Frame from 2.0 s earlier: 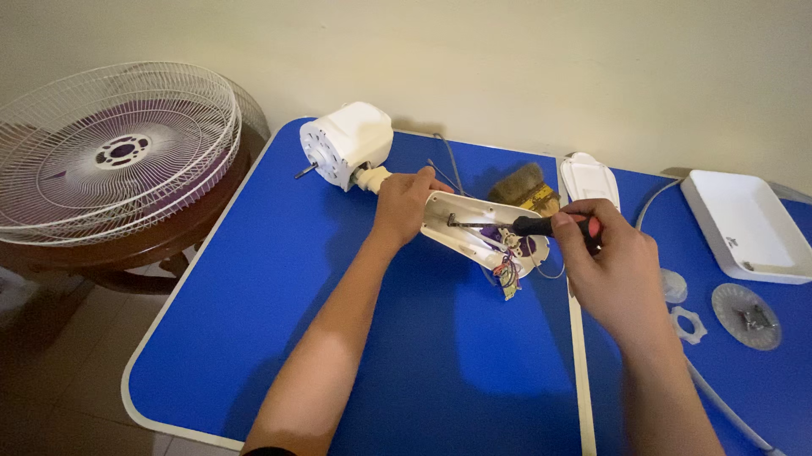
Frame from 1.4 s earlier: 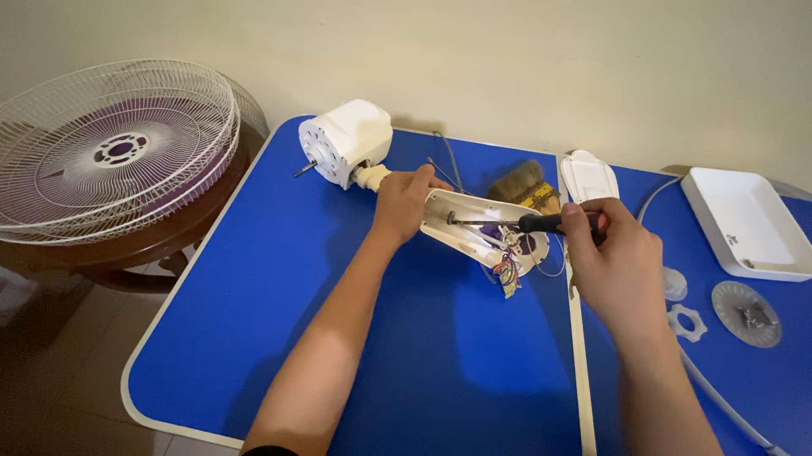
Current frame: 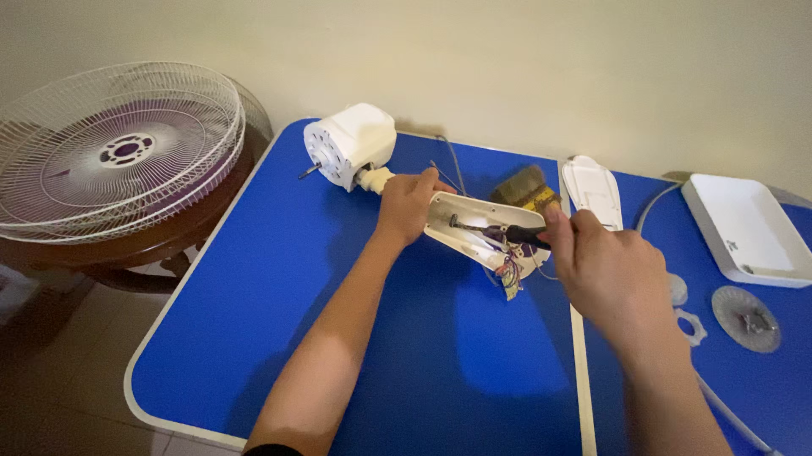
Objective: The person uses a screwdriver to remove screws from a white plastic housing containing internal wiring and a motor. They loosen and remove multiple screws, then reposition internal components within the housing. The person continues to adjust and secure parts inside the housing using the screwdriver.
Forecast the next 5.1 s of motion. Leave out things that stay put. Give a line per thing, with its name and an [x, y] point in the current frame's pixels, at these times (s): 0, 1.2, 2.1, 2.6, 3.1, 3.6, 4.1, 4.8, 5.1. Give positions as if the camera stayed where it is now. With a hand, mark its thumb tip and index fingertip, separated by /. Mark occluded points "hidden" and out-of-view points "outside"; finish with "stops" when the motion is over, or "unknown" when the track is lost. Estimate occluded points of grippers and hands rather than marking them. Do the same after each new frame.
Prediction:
right hand: [551, 222]/[572, 243] [571, 229]/[578, 225] [571, 231]/[582, 240] [560, 219]/[574, 244] [559, 233]/[564, 238] [562, 226]/[590, 248] [556, 248]/[572, 258] [559, 245]/[575, 234] [560, 242]/[581, 257]

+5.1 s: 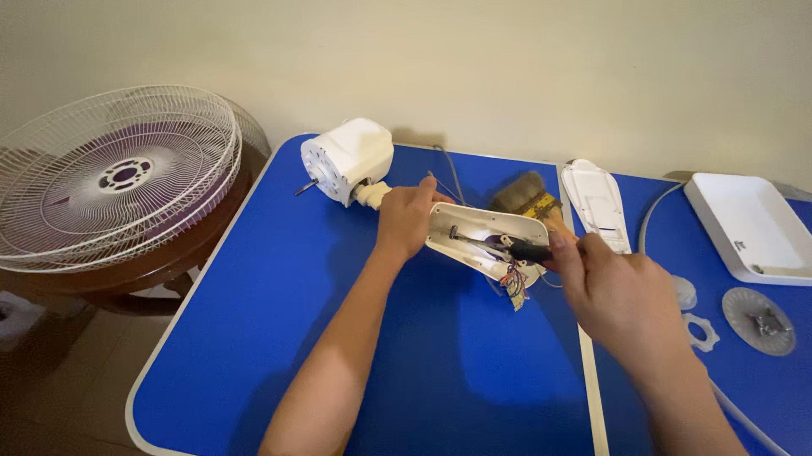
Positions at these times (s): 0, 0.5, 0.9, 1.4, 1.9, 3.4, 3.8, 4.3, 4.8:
black and red screwdriver: [523, 250] [520, 253] [518, 255] [520, 255] [517, 255] [529, 253] [624, 220] [579, 241] [617, 228]
right hand: [561, 252]/[584, 266] [560, 249]/[563, 253] [547, 268]/[565, 253] [545, 269]/[564, 255] [538, 280]/[552, 255] [559, 250]/[575, 258] [650, 242]/[658, 227] [589, 272]/[593, 249] [626, 261]/[637, 242]

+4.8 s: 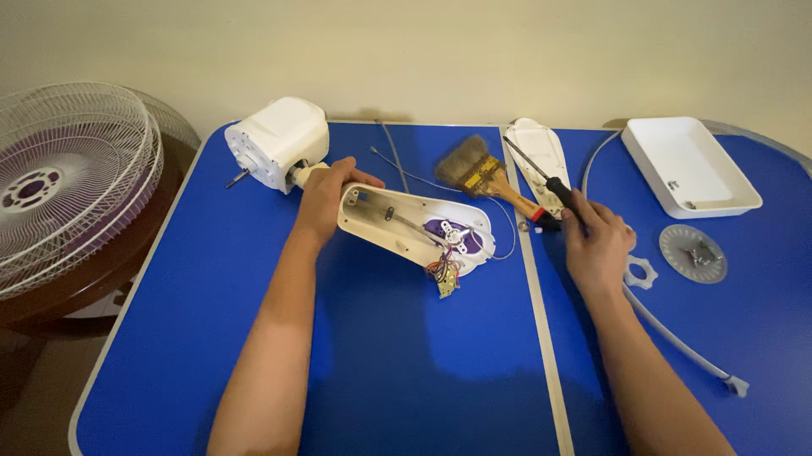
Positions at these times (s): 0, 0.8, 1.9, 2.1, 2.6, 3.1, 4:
black and red screwdriver: [553, 184] [538, 206] stops
white fan housing with motor: [390, 217] [390, 219] [390, 217] [392, 213] [390, 208] [390, 196] [397, 200]
rotary switch with coloured wires: [447, 280] [447, 280] [447, 280] [447, 280] [455, 280] [428, 270] [367, 246]
left hand: [349, 159]/[377, 185] [349, 156]/[377, 186] [356, 160]/[376, 176] [358, 156]/[364, 154] [472, 255]/[447, 250] [451, 247]/[437, 244] [388, 254]/[381, 209]
right hand: [566, 215]/[574, 194] [491, 253]/[492, 246] [460, 253]/[477, 209] [471, 226]/[484, 210] [476, 217]/[481, 203] stops

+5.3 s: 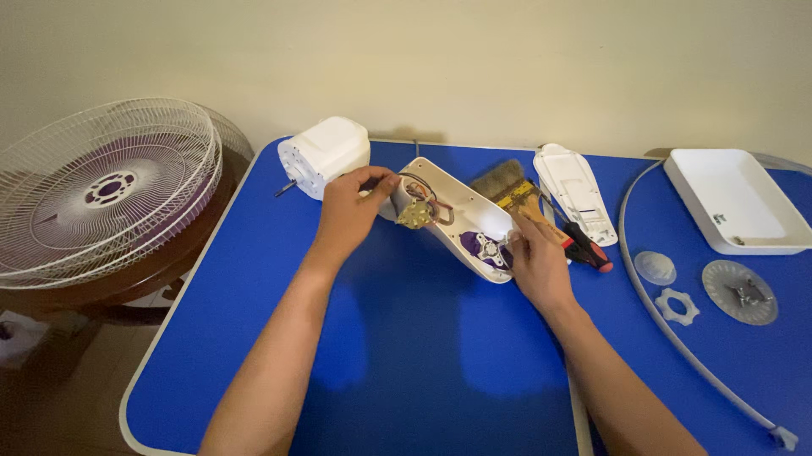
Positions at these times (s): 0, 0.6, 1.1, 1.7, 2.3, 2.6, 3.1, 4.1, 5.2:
left hand: [393, 179]/[393, 178] [386, 191]/[384, 172] [474, 277]/[469, 251] [464, 287]/[470, 272] [466, 287]/[468, 276] [468, 287]/[468, 276] [468, 286]/[468, 275] [467, 286]/[468, 275] [470, 288]/[464, 281]
right hand: [515, 234]/[516, 212] [515, 233]/[519, 215] [509, 234]/[515, 218] [509, 236]/[517, 216] [572, 256]/[586, 236] [569, 260]/[573, 240] [568, 252]/[573, 234] [490, 271]/[494, 262] [487, 272]/[493, 263]

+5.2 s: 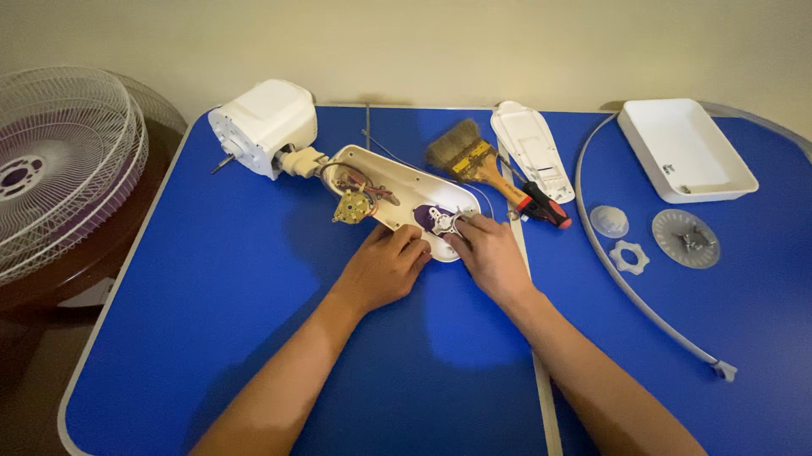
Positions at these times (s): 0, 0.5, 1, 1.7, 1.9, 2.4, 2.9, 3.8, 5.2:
thin white pull cord: [488, 203] [488, 203] [488, 203] [488, 203] [488, 203] [483, 205] [500, 232] hidden [529, 253]
right hand: [448, 241]/[453, 231] [453, 242]/[454, 228] [456, 243]/[456, 228] [456, 239]/[458, 227] [457, 238]/[458, 224] [460, 241]/[462, 223] [505, 250]/[508, 238] [473, 238]/[480, 221] [445, 230]/[459, 207]

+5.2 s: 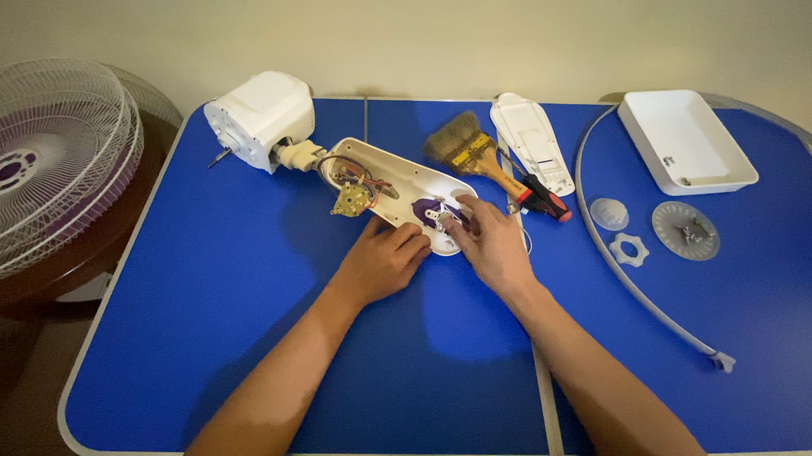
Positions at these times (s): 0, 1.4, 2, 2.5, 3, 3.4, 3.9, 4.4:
black and red screwdriver: [530, 182] [530, 182] [525, 177] [530, 186] [545, 170] [520, 189] [510, 181] [488, 179]
right hand: [447, 225]/[460, 202] [439, 236]/[439, 208] [519, 192]/[520, 181] [553, 204]/[557, 209] [569, 194]/[569, 194] [544, 212]/[542, 215] [532, 205]/[532, 202] [512, 198]/[513, 195]

